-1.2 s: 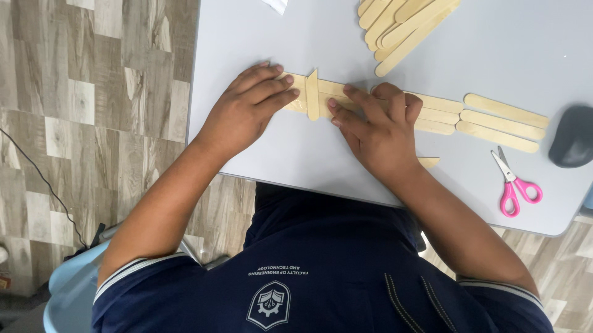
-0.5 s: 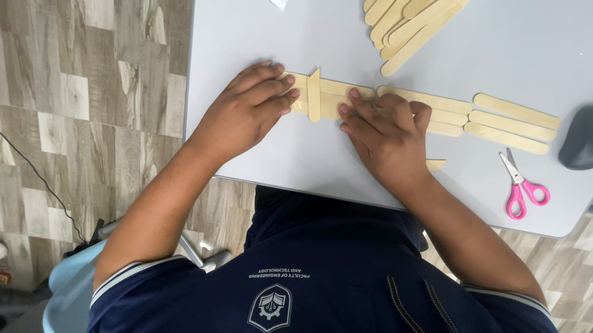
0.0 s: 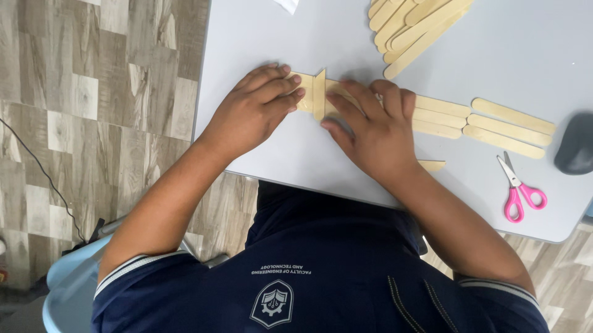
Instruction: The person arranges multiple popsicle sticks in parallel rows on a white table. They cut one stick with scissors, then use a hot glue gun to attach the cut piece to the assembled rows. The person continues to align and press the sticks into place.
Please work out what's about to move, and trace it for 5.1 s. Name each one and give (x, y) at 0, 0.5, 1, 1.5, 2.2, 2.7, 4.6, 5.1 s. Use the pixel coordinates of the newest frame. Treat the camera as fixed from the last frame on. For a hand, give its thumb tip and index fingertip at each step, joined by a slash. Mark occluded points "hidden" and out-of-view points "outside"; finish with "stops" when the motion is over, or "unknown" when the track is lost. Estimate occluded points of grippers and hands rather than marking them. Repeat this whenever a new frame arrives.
short cut popsicle stick piece with pointed end: (319, 95) (319, 90) (319, 91) (324, 93) (321, 91) (326, 91) (286, 84) (286, 84)
left hand: (295, 108)/(303, 93) (297, 104)/(304, 91) (296, 103)/(304, 92) (297, 103)/(305, 93) (298, 104)/(306, 93) (298, 104)/(305, 93) (306, 97)/(318, 85) (309, 100)/(310, 83)
right hand: (328, 124)/(333, 97) (320, 117)/(323, 104) (320, 118)/(326, 103) (338, 117)/(336, 101) (339, 117)/(329, 105) (350, 108)/(346, 101) unknown

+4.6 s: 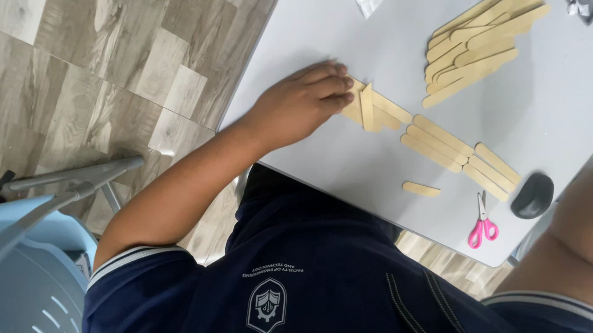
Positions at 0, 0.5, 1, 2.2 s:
short cut popsicle stick piece with pointed end: (367, 107) (367, 107) (367, 107) (383, 75)
blue hot glue gun: hidden (410, 119) (407, 97) (426, 106)
row of three popsicle sticks: (378, 108) (378, 108) (377, 81) (380, 84)
left hand: (337, 105)/(350, 97) (338, 109)/(344, 93) (337, 94)/(343, 78) (350, 73)/(357, 64)

